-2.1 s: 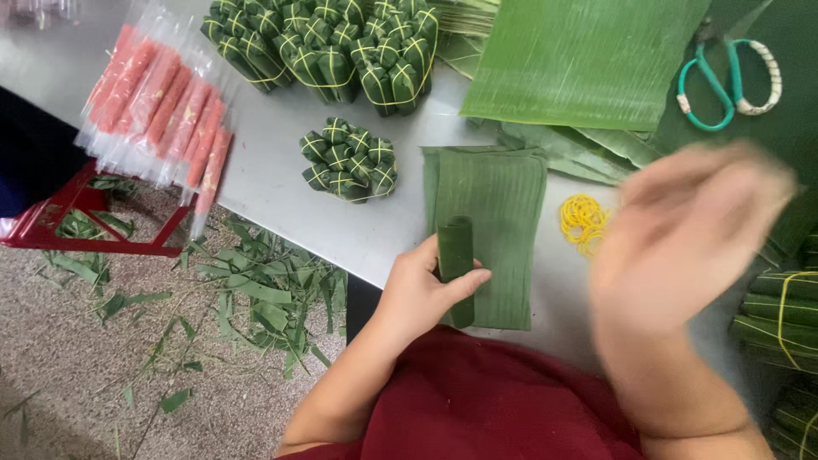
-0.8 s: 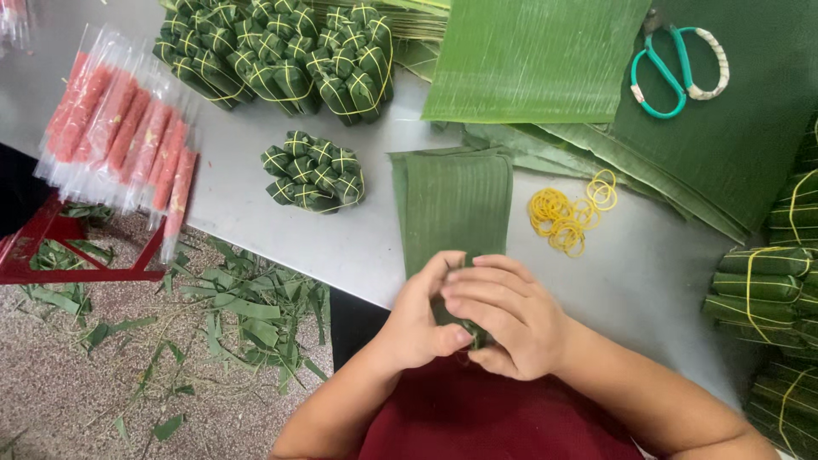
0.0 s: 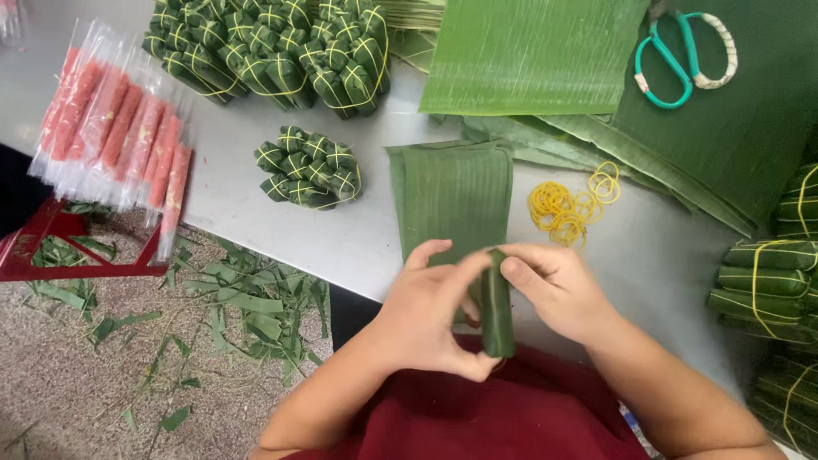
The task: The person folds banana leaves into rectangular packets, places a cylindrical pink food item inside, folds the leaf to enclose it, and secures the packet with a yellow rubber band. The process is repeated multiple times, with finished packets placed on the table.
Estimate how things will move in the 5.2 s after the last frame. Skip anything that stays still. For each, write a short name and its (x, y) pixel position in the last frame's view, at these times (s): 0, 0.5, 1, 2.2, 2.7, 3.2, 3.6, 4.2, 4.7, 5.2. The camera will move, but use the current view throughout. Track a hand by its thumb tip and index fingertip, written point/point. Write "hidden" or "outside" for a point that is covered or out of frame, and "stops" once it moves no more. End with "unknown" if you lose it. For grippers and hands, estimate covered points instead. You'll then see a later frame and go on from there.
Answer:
rolled banana leaf packet: (496, 304) (507, 308) (480, 296) (434, 260) (423, 313) (455, 273) (436, 323) (339, 217) hidden hidden
bundle of tied leaf packets: (308, 169) (308, 169) (308, 169) (308, 169) (308, 169) (308, 169) (308, 169) (302, 171) (316, 191) (335, 170)
light green banana leaf sheet: (530, 54) (530, 54) (530, 54) (530, 54) (530, 54) (530, 54) (530, 54) (530, 54) (530, 54) (543, 28)
yellow rubber band: (607, 172) (607, 172) (603, 187) (428, 256) (455, 259) (475, 278) (444, 320) hidden hidden hidden
left hand: (483, 346)/(482, 253) (510, 333)/(495, 265) (490, 341)/(458, 244) (437, 305)/(428, 218) (467, 330)/(376, 301) (470, 318)/(434, 219) (422, 372)/(436, 259) (354, 246)/(339, 227) (337, 239)/(274, 146) (365, 206)/(302, 159)
right hand: (502, 265)/(480, 261) (515, 274)/(494, 271) (608, 178)/(611, 181) (452, 308)/(456, 303) (469, 267)/(441, 240) (481, 297)/(459, 261) (472, 275)/(446, 261) (333, 220)/(308, 202) (360, 227)/(339, 139) (433, 127)/(420, 66)

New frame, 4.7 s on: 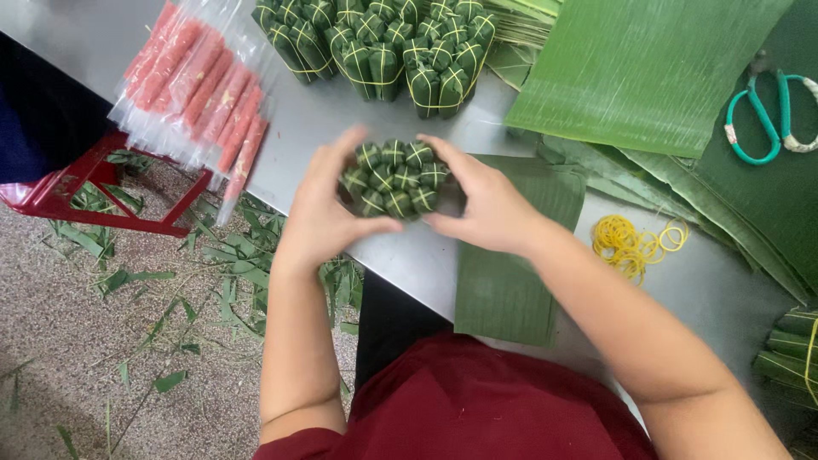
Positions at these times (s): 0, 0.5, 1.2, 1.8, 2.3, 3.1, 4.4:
bundle of tied leaf packets: (394, 179) (417, 163) (531, 80) (519, 49) (518, 59) (515, 81) (515, 81)
light green banana leaf sheet: (639, 70) (664, 63) (698, 23) (727, 86) (628, 121) (468, 158) (423, 199)
left hand: (401, 229)/(363, 129) (436, 203)/(383, 146) (538, 137)/(489, 79) (540, 125)/(550, 55) (525, 177)/(543, 153) (419, 184)/(455, 164) (431, 191)/(441, 187)
right hand: (426, 222)/(425, 134) (514, 139)/(520, 78) (668, 85)/(670, 76) (776, 155)/(787, 125) (757, 186)/(714, 132) (526, 249)/(525, 233) (514, 272)/(532, 282)

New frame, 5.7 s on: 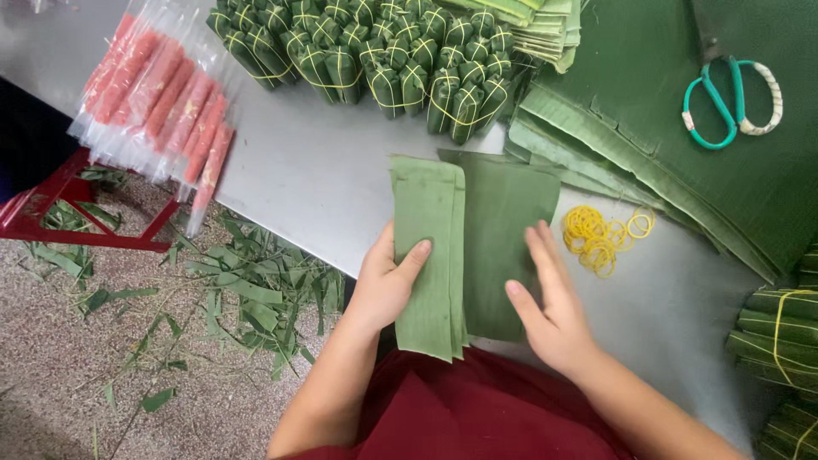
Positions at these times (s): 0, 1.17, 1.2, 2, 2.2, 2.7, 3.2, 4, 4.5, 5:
light green banana leaf sheet: (428, 256) (479, 322) (479, 319) (465, 230) (465, 228) (467, 228) (469, 230) (469, 232) (468, 227) (470, 220)
bunch of plastic-wrapped pink sausages: (156, 95) (156, 95) (156, 95) (171, 108) (170, 105) (243, 141) (235, 127) stops
plastic-wrapped pink sausage: (212, 169) (212, 169) (212, 169) (213, 179) (211, 176) (275, 214) (294, 181) (460, 267) (473, 256) hidden
left hand: (427, 246)/(425, 214) (478, 303)/(480, 292) (479, 309)/(480, 298) (139, 36)/(113, 46) (149, 29)/(116, 39) (222, 79)/(171, 69) (313, 203)/(290, 196) (422, 256)/(442, 260) (453, 265)/(446, 261) (469, 256)/(465, 240)
right hand: (512, 287)/(532, 234) (480, 289)/(492, 270) (480, 289)/(494, 274) (470, 288)/(446, 267) (471, 288)/(445, 267) (468, 287)/(445, 267) (465, 293)/(446, 271) (498, 274)/(494, 289) (494, 262)/(503, 257) (487, 263)/(483, 243)

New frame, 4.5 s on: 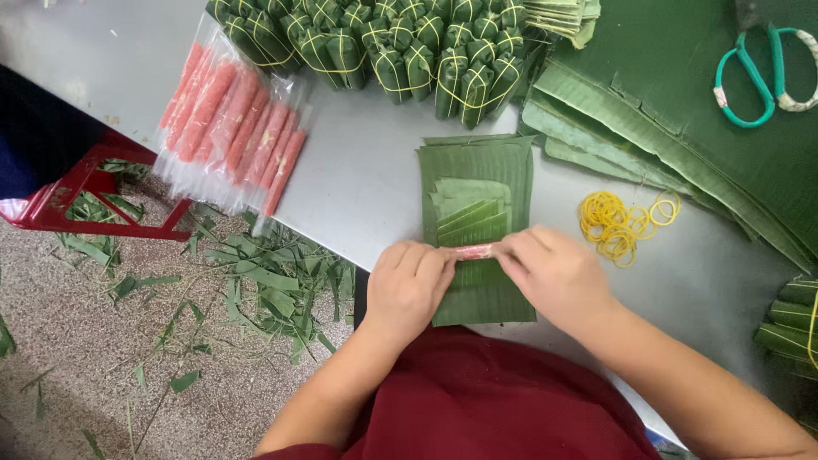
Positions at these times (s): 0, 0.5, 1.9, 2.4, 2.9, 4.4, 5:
dark green banana leaf wrapper: (477, 235) (477, 235) (474, 238) (473, 231) (471, 210) (478, 275) (499, 290)
left hand: (454, 260)/(446, 256) (471, 251)/(467, 234) (467, 245)/(463, 237) (465, 244)/(460, 229) (464, 225)/(459, 193) (484, 314)/(474, 228) (478, 299)/(517, 285)
right hand: (498, 257)/(507, 251) (490, 257)/(486, 237) (490, 270)/(486, 247) (484, 249)/(483, 229) (490, 227)/(480, 203) (485, 312)/(477, 257) (486, 314)/(482, 292)

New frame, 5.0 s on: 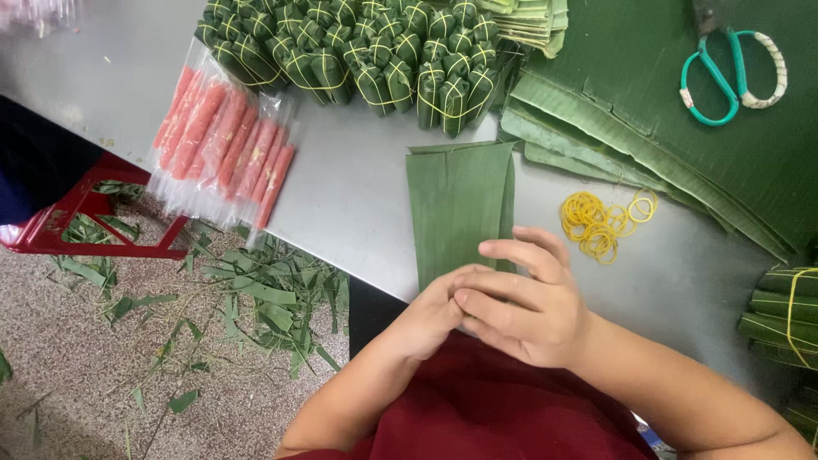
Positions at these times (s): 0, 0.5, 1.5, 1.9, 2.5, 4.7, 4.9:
dark green banana leaf wrapper: (482, 292) (497, 303) (498, 289) (496, 318) (419, 250) (319, 195) (319, 195)
yellow rubber band: (642, 208) (642, 208) (617, 219) (526, 250) (452, 278) (316, 196) (316, 196)
light green banana leaf sheet: hidden hidden hidden hidden hidden (482, 14) (449, 110)
left hand: (462, 302)/(502, 287) (488, 351)/(485, 259) (501, 345)/(479, 235) (496, 376)/(491, 250) (418, 282)/(444, 208) (413, 243)/(411, 204) (391, 202)/(408, 165)
right hand: (470, 316)/(464, 294) (503, 266)/(485, 262) (626, 230)/(629, 221) (535, 239)/(527, 254) (472, 330)/(469, 307) outside (460, 218)/(451, 198)

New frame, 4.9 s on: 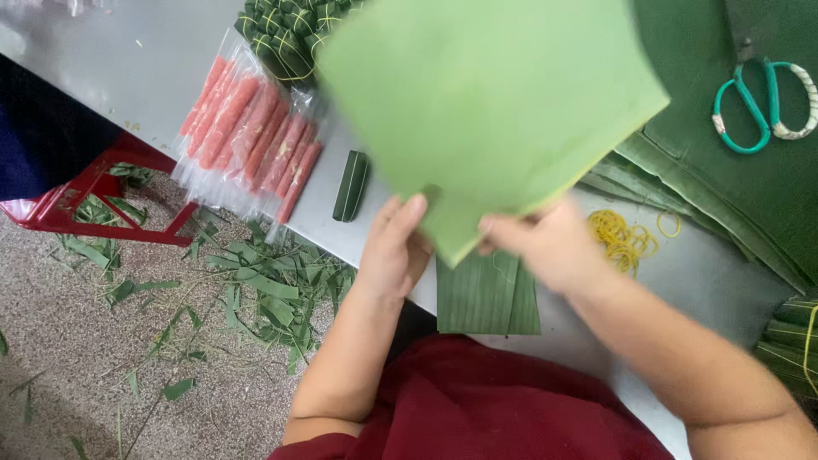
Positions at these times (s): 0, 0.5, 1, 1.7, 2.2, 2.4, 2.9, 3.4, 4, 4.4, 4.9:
plastic-wrapped pink sausage: (298, 183) (298, 183) (298, 183) (298, 183) (298, 183) (298, 183) (298, 183) (322, 184) (475, 274) (482, 266) hidden
light green banana leaf sheet: (492, 112) (484, 113) (469, 160) (609, 20) (546, 35) (546, 35) (546, 35) (546, 35) (546, 35) hidden hidden
light green banana leaf strip: hidden hidden hidden (225, 245) (458, 274) (471, 314) (487, 258) (483, 242) (483, 242) (484, 230) (489, 223)
left hand: (422, 200)/(439, 164) (357, 194)/(370, 178) (419, 216)/(423, 190) (268, 258)/(251, 222) (409, 233)/(457, 231) (474, 269)/(484, 261) (445, 255)/(442, 243) (324, 197)/(310, 189) (439, 266)/(443, 274) (470, 277)/(461, 264) (483, 266)/(484, 248)
right hand: (486, 221)/(478, 201) (533, 220)/(545, 247) (489, 234)/(473, 242) (581, 9)/(521, 51) (459, 334)/(441, 288) (488, 342)/(482, 282) (512, 277)/(502, 253) (463, 310)/(459, 272) (516, 275)/(510, 293) (492, 281)/(501, 270) (500, 271)/(500, 253)

